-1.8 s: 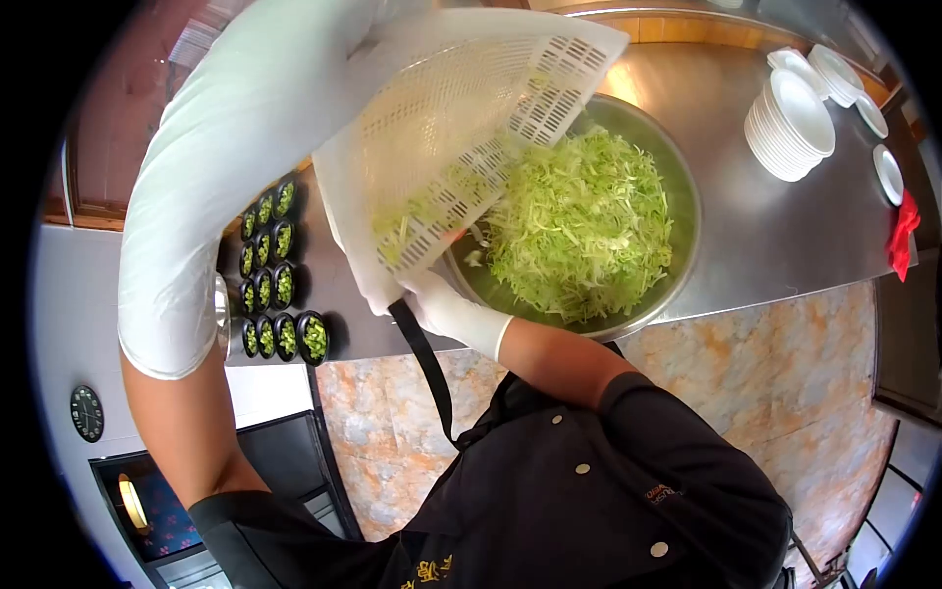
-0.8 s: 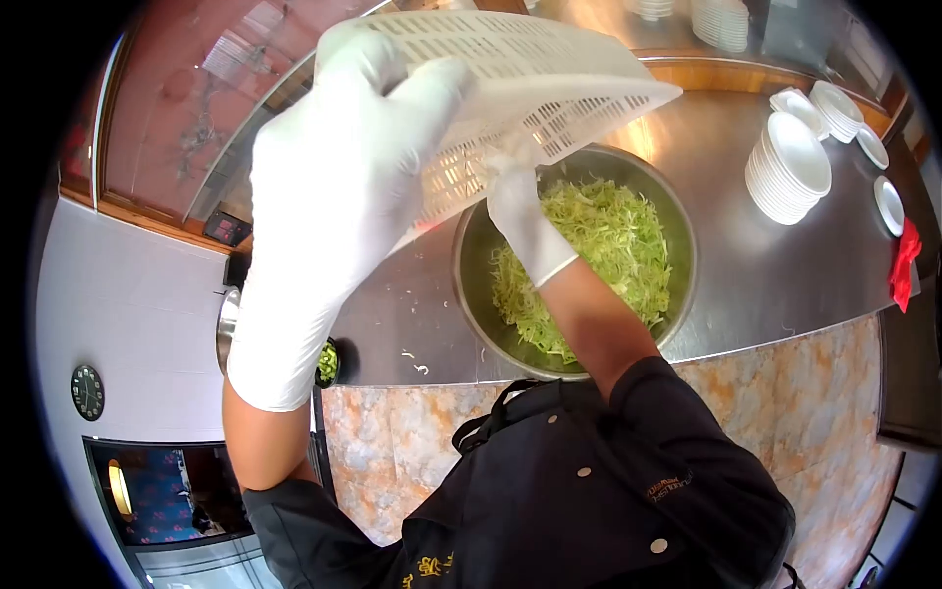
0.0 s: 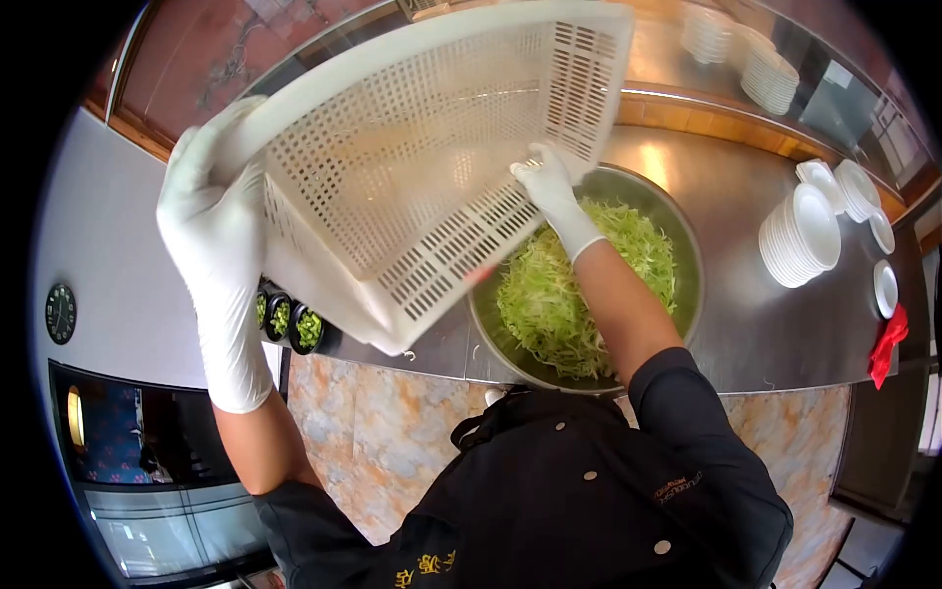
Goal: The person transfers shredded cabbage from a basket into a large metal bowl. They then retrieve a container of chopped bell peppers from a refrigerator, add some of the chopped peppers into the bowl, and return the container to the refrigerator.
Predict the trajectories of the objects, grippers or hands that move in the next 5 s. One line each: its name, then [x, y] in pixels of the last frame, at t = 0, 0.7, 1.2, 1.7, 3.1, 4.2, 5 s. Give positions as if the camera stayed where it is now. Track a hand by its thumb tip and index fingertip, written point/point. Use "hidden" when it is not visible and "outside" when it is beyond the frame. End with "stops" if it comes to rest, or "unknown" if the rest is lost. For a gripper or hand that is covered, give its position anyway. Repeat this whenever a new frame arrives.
white plastic basket: [427, 177] [316, 239] [330, 193] [406, 202] hidden outside hidden
left hand: [252, 161]/[251, 105] [223, 271]/[211, 256] [291, 221]/[289, 215] [382, 265]/[383, 265] [748, 445]/[744, 451] [825, 530]/[822, 527] unknown
right hand: [514, 165]/[528, 150] [462, 198]/[464, 197] [618, 345]/[623, 341] [618, 385]/[614, 381] [735, 521]/[729, 517] outside outside

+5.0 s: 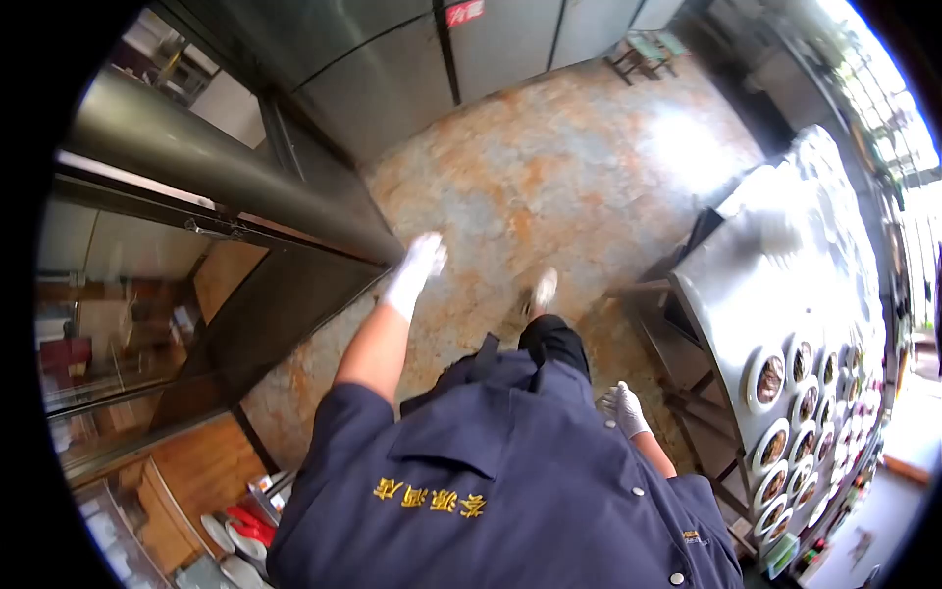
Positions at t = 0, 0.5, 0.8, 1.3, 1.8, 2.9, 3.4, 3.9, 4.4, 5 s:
steel fridge door with red label: [503, 44] [503, 44] [497, 36] [565, 36] [587, 34] [464, 29] stops
steel fridge door with white lining: [380, 91] [380, 91] [380, 91] [380, 91] [380, 91] [348, 174] [331, 163] [333, 181] stops
left hand: [437, 235]/[438, 248] [469, 58]/[464, 52] [450, 23]/[440, 19] [486, 82]/[486, 81] [455, 47]/[450, 38] [382, 186]/[352, 177] [372, 185]/[336, 192] [412, 166]/[409, 172] [356, 120]/[360, 126] [365, 126]/[365, 131]
right hand: [620, 383]/[606, 391] [637, 176]/[630, 184] [601, 109]/[599, 116] [576, 29]/[591, 24] [628, 37]/[636, 34] [597, 120]/[597, 132] [587, 133]/[582, 142] [450, 39]/[452, 39] [401, 79]/[404, 83] [374, 94]/[372, 91]

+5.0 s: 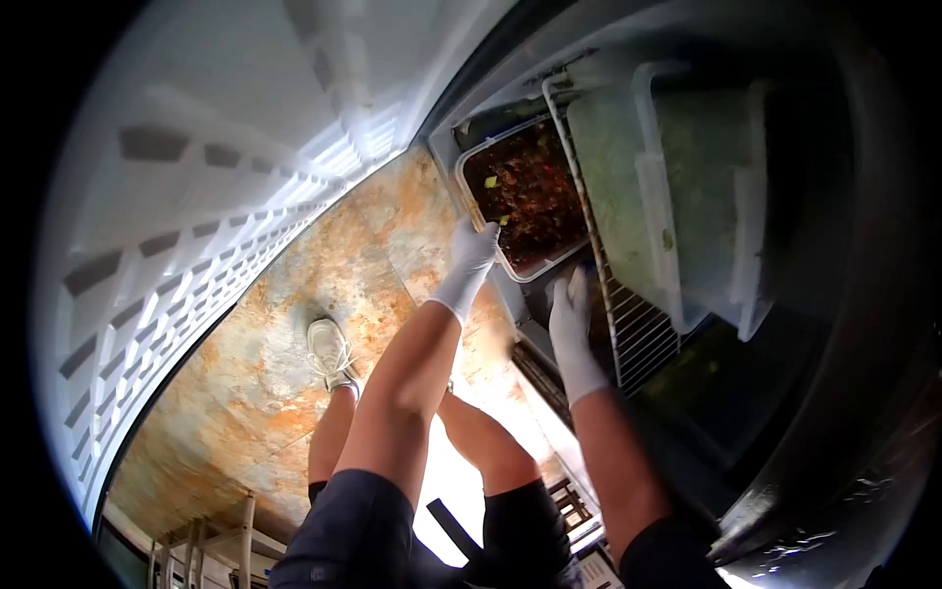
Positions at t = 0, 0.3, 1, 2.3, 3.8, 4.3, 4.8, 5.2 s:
plastic container of dark chili sauce: [527, 194] [487, 226] [491, 228] [871, 248] hidden hidden hidden hidden
clear container of chopped bell peppers: [578, 319] [578, 319] [578, 319] [578, 319] [578, 319] [578, 319] [760, 191] [757, 172]
left hand: [490, 226]/[480, 219] [434, 270]/[431, 260] [378, 299]/[379, 281] [705, 340]/[698, 334] [781, 157]/[780, 165] [759, 144]/[746, 139] [736, 141]/[726, 137] [739, 140]/[727, 136]
right hand: [561, 279]/[573, 266] [573, 195]/[598, 193] [554, 198]/[552, 210] outside [815, 235]/[809, 236] [762, 172]/[755, 171] [744, 174]/[742, 185] [748, 164]/[743, 161]

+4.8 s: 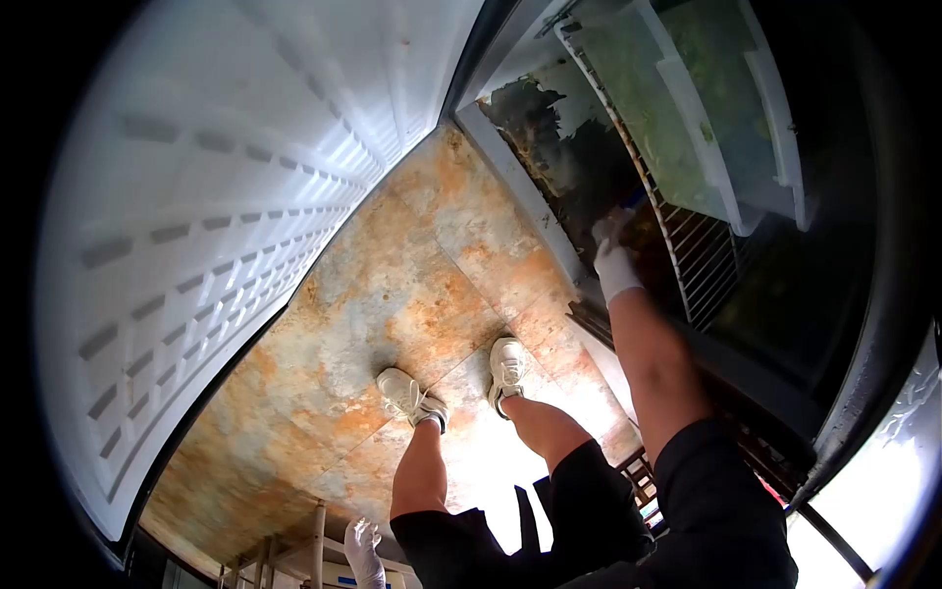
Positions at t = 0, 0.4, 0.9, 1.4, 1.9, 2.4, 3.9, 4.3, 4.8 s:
steel fridge door with white lining: [235, 206] [235, 206] [235, 206] [265, 201] [278, 169] [536, 211] hidden hidden hidden
clear container of chopped bell peppers: [662, 236] [632, 207] [631, 224] [605, 227] [549, 489] outside hidden hidden hidden
clear plastic wrap: hidden hidden hidden hidden [540, 446] outside hidden hidden hidden
left hand: [368, 527]/[361, 518] [367, 532]/[358, 520] [347, 555]/[337, 541] unknown
right hand: [602, 235]/[614, 251] [596, 215]/[584, 210] [610, 221]/[602, 206] [593, 275]/[588, 267] [621, 501]/[633, 494] outside unknown

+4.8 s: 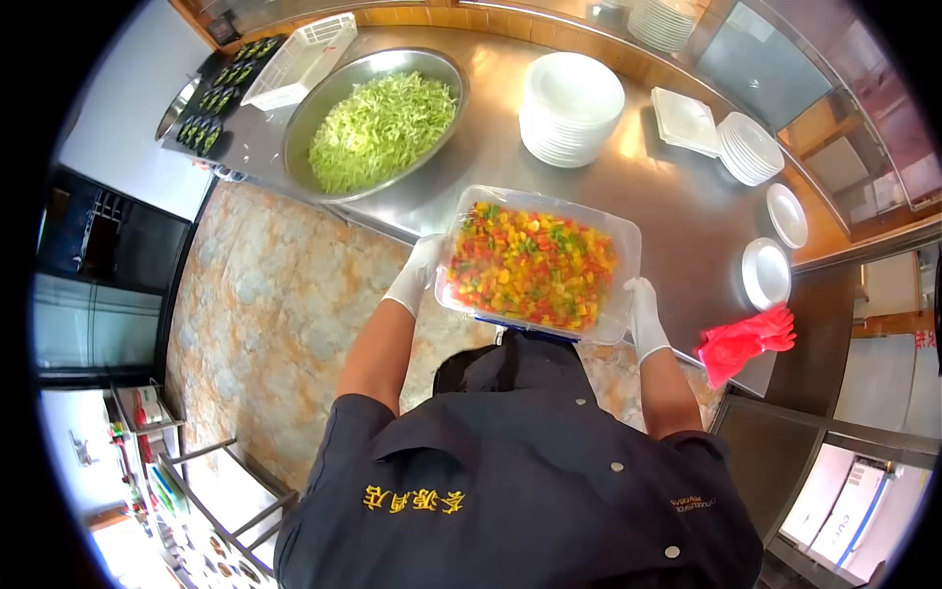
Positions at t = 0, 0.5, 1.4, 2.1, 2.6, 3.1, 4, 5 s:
clear container of chopped bell peppers: [537, 267] [509, 200] [478, 150] [505, 163] [376, 83] [365, 81] [379, 108] [497, 187]
clear plastic wrap: [537, 265] [507, 195] [553, 155] [602, 117] [413, 24] [356, 12] [361, 13] [575, 198]
left hand: [448, 238]/[455, 245] [420, 209]/[432, 202] [499, 179]/[517, 176] [413, 152]/[418, 153] [327, 98]/[344, 94] [320, 108]/[333, 105] [332, 107]/[349, 105] [399, 114]/[411, 99]
right hand: [627, 289]/[627, 283] [609, 259]/[607, 257] [620, 220]/[618, 220] [625, 157]/[620, 152] [457, 3]/[470, 12] outside/[419, 2] [387, 5]/[419, 15] [586, 221]/[590, 215]

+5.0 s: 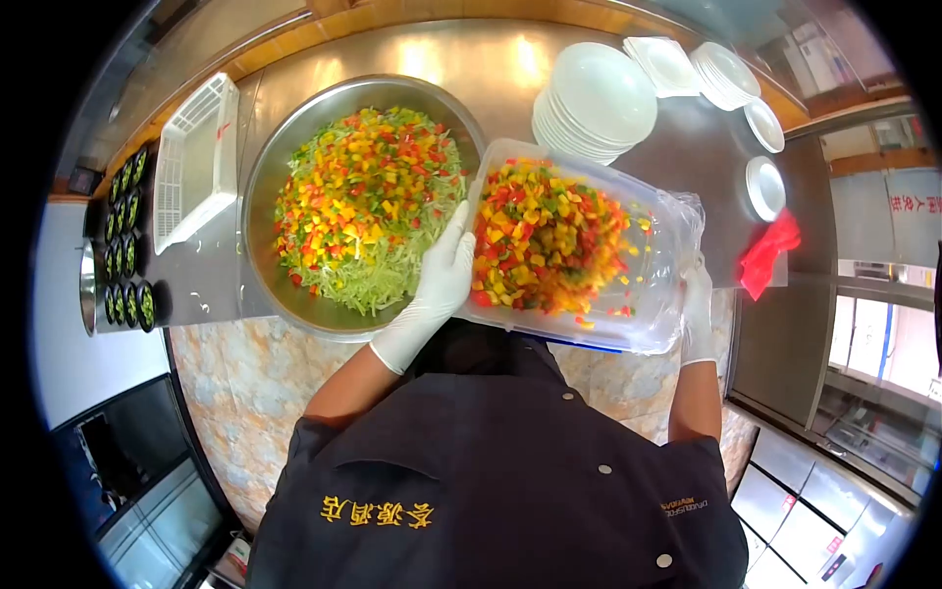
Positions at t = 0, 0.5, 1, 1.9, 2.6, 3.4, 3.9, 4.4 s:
clear container of chopped bell peppers: [574, 247] [599, 252] stops
left hand: [473, 238]/[465, 205] [512, 252]/[507, 229] [382, 248]/[378, 212] [375, 156]/[376, 139] [498, 282]/[505, 262] [485, 308]/[486, 286] [436, 322]/[430, 300] [457, 300]/[457, 285]
right hand: [685, 269]/[681, 257] [688, 265]/[682, 259] [613, 252]/[615, 231] [525, 313]/[523, 300] [619, 261]/[619, 247] [576, 283]/[572, 265] [548, 237]/[537, 228] [617, 256]/[617, 248]

